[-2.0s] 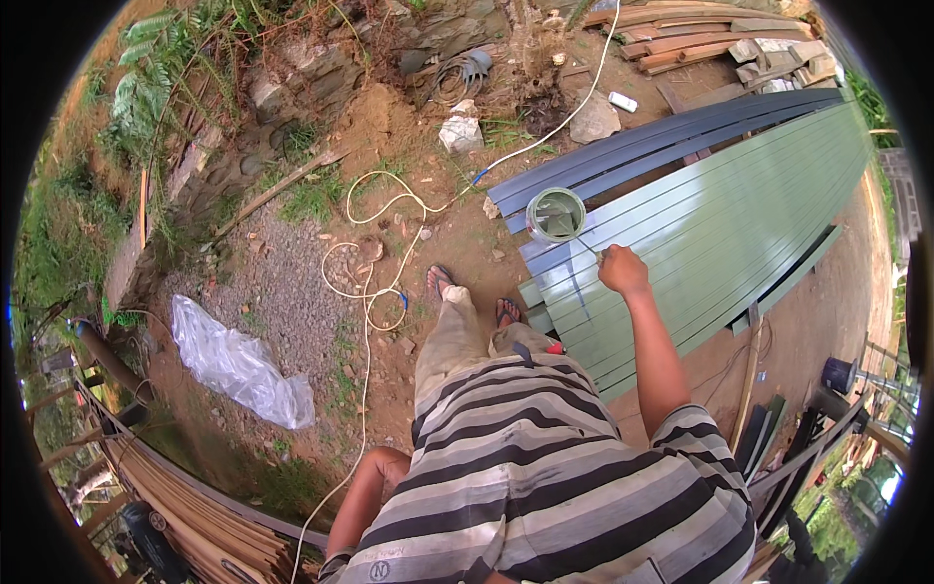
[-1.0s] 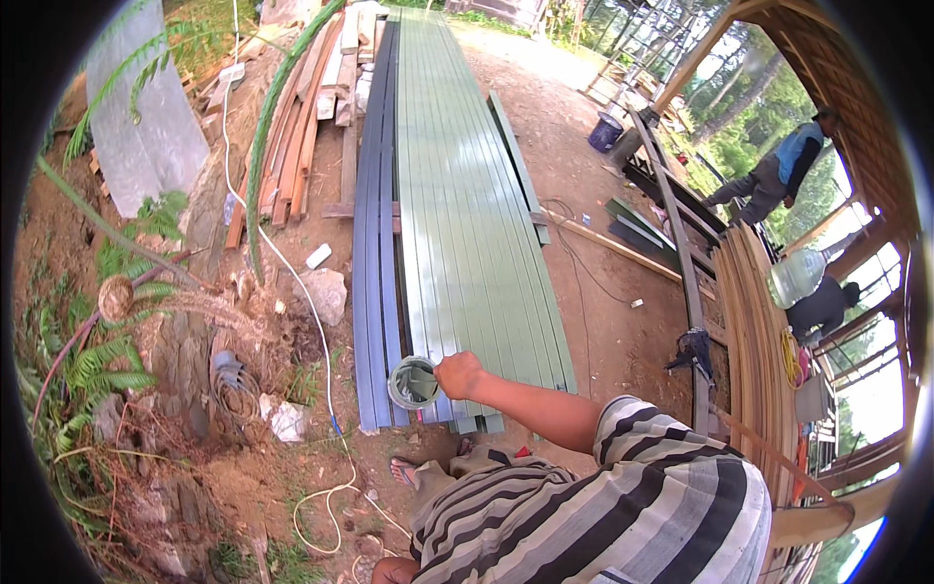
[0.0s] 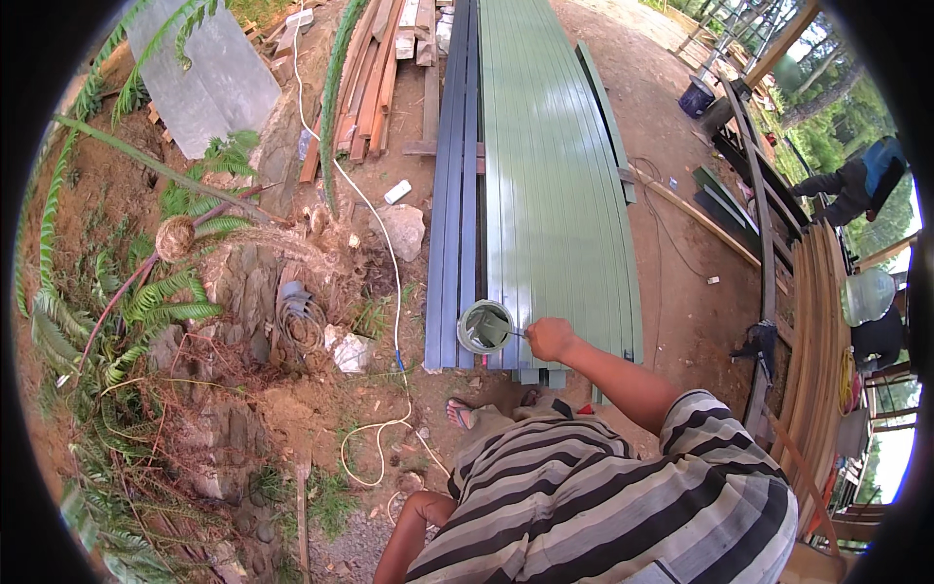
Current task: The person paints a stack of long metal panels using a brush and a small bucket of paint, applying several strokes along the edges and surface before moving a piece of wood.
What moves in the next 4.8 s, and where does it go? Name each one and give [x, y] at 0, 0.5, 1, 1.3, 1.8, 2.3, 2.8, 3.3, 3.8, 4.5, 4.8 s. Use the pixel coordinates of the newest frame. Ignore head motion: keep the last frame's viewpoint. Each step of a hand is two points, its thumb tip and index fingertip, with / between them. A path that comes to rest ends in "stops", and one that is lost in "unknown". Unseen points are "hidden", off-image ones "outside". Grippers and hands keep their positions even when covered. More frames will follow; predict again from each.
small can of green paint: [485, 327] [479, 323] [475, 317] [481, 322] [473, 329] [479, 362] [507, 376] [474, 454] [512, 549] [494, 522] [485, 523]
long-handled mini paint roller: [515, 333] [517, 340] [517, 339] [519, 332] [548, 352] [591, 363] [648, 343] [625, 347] [595, 336] [572, 353] [612, 357]
left hand: [455, 526]/[466, 520] [431, 384]/[439, 383] [454, 344]/[462, 346] [461, 341]/[461, 343] [481, 326]/[476, 332] [484, 357]/[482, 365] [489, 375]/[489, 377] [473, 477]/[473, 476] [497, 562]/[499, 556] [486, 555]/[490, 546] [486, 552]/[490, 544]
right hand: [537, 340]/[538, 340] [543, 346]/[542, 348] [551, 356]/[541, 341] [554, 348]/[539, 336] [621, 372]/[604, 354] [664, 367]/[645, 354] [708, 357]/[696, 343] [674, 349]/[662, 341] [646, 335]/[631, 331] [626, 345]/[609, 343] [664, 345]/[649, 342]

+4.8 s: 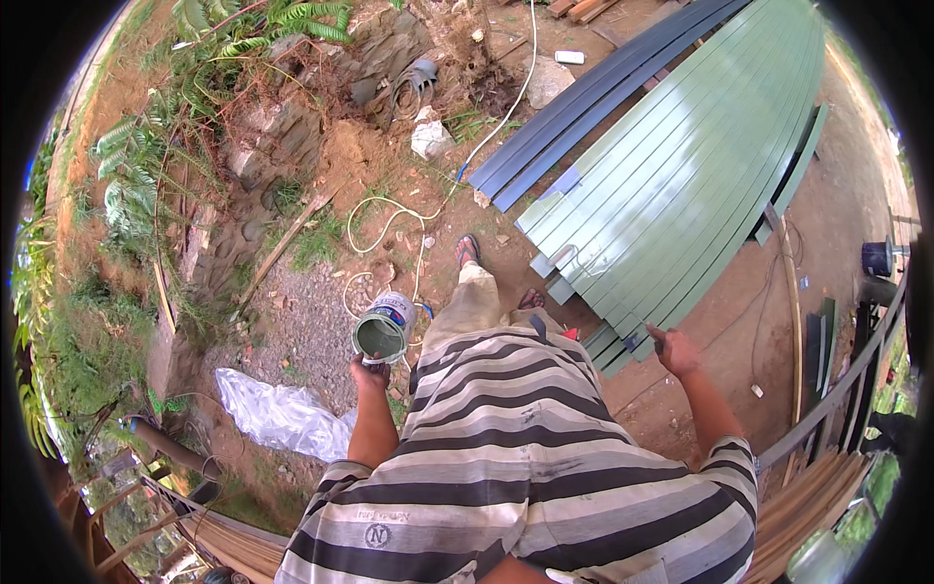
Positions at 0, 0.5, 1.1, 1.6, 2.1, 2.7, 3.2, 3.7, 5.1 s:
small can of green paint: [384, 330] [393, 364] [381, 322] [383, 304] [385, 355] [383, 324] [384, 301] [374, 327] [392, 363]
long-handled mini paint roller: [610, 299] [591, 272] [601, 246] [632, 263] [608, 213] [642, 217] [637, 206] [616, 176] [618, 216]
left hand: [359, 352]/[369, 351] [366, 366]/[378, 360] [354, 327]/[365, 323] [351, 319]/[362, 315] [363, 354]/[374, 353] [353, 339]/[365, 334] [343, 324]/[359, 321] [342, 330]/[357, 326] [360, 381]/[372, 376]
right hand: [662, 343]/[652, 325] [643, 319]/[632, 305] [644, 294]/[634, 278] [685, 308]/[674, 290] [655, 256]/[644, 240] [694, 259]/[686, 242] [694, 241]/[684, 230] [667, 206]/[658, 194] [664, 252]/[656, 239]

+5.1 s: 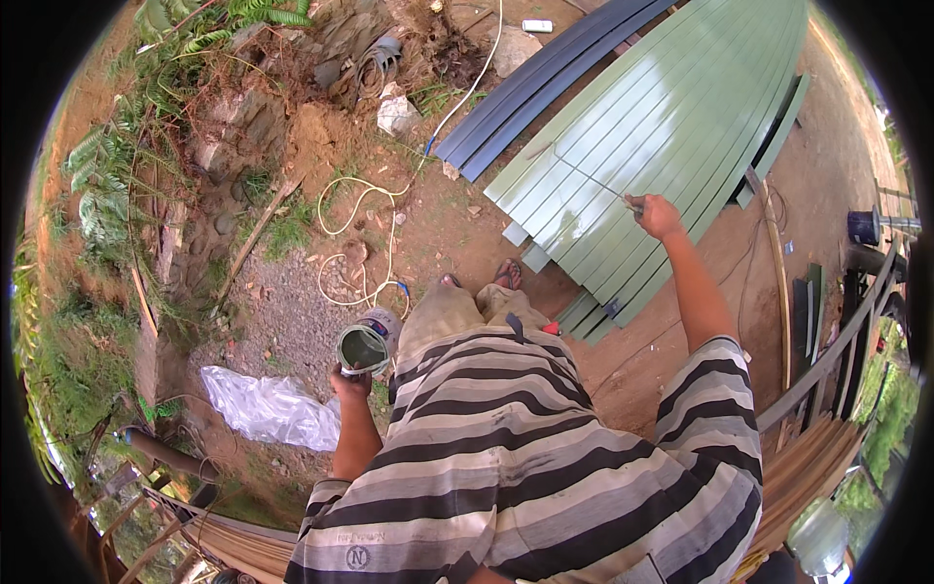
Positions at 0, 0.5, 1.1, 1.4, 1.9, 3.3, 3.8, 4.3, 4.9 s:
small can of green paint: [368, 343] [412, 386] [456, 438] [454, 442] [457, 427] [511, 462] [514, 452] [507, 440] [450, 410]
long-handled mini paint roller: [591, 178] [679, 328] [677, 359] [669, 357] [673, 362] [630, 320] [691, 368] [606, 286] [581, 235]
left hand: [337, 363]/[348, 358] [386, 407]/[397, 403] [437, 448]/[444, 446] [434, 466]/[443, 458] [439, 451]/[448, 448] [495, 487]/[503, 484] [501, 466]/[507, 463] [490, 460]/[498, 457] [443, 434]/[452, 432]
right hand: [641, 214]/[632, 200] [719, 361]/[715, 345] [710, 390]/[706, 376] [715, 393]/[708, 380] [715, 394]/[709, 381] [669, 351]/[663, 336] [729, 400]/[727, 382] [658, 323]/[658, 311] [638, 268]/[634, 250]

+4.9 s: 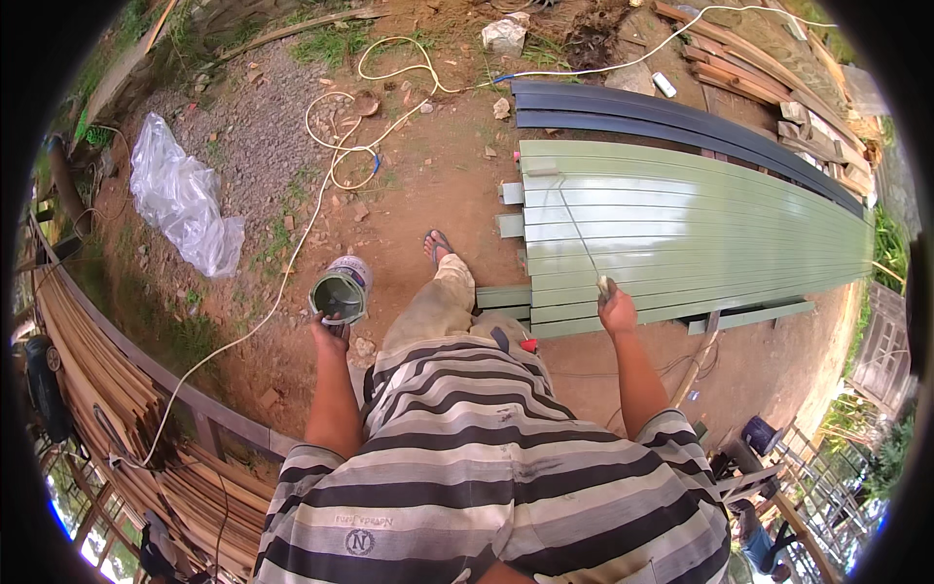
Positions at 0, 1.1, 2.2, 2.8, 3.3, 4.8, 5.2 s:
small can of green paint: [341, 292] [340, 347] [383, 287] [363, 296] [353, 289] [345, 311] [332, 254]
long-handled mini paint roller: [578, 231] [588, 280] [617, 416] [624, 354] [621, 194] [652, 341] [658, 218]
left hand: [319, 310]/[327, 314] [313, 349]/[324, 342] [348, 284]/[358, 289] [329, 298]/[341, 299] [313, 297]/[324, 297] [310, 301]/[321, 307] [288, 262]/[302, 262]
right hand: [603, 292]/[608, 277] [603, 346]/[610, 330] [628, 460]/[634, 448] [636, 411]/[642, 399] [640, 248]/[645, 236] [665, 400]/[671, 387] [678, 273]/[682, 261]

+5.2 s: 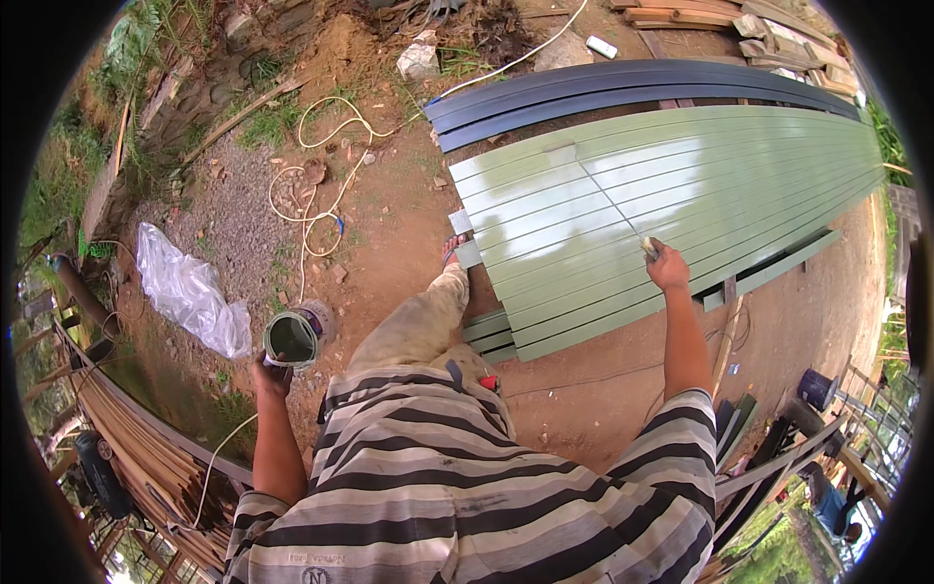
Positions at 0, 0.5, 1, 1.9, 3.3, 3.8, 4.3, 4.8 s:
small can of green paint: [298, 334] [320, 293] [329, 321] [337, 354] [185, 204] [224, 128] [251, 135] [242, 140]
long-handled mini paint roller: [610, 201] [597, 176] [579, 239] [487, 309] [143, 171] [133, 100] [154, 99] [153, 106]
left hand: [261, 352]/[275, 348] [281, 310]/[297, 311] [298, 332]/[310, 334] [314, 355]/[319, 360] [174, 196]/[181, 198] [208, 134]/[211, 135] [240, 148]/[241, 150] [236, 148]/[236, 149]
right hand: [650, 257]/[653, 241] [643, 235]/[645, 218] [618, 305]/[621, 284] [528, 376]/[542, 352] [155, 113]/[150, 114] [140, 92]/[133, 89] [165, 80]/[155, 81] [161, 85]/[158, 84]

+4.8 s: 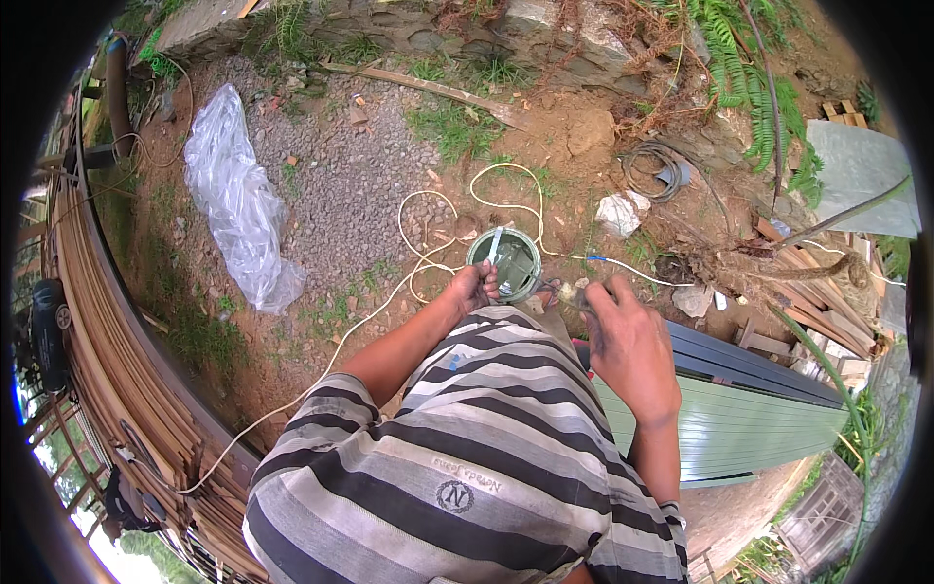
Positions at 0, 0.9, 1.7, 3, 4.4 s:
small can of green paint: [505, 264] [513, 214] [518, 193] [554, 189] [587, 144]
long-handled mini paint roller: [552, 289] [588, 301] [593, 300] [610, 334] [673, 361]
left hand: [489, 259]/[493, 269] [505, 197]/[509, 205] [510, 174]/[513, 186] [555, 157]/[555, 175] [591, 100]/[584, 113]
right hand: [605, 326]/[598, 302] [642, 392]/[648, 364] [620, 393]/[633, 380] [594, 420]/[598, 416] [641, 360]/[645, 360]

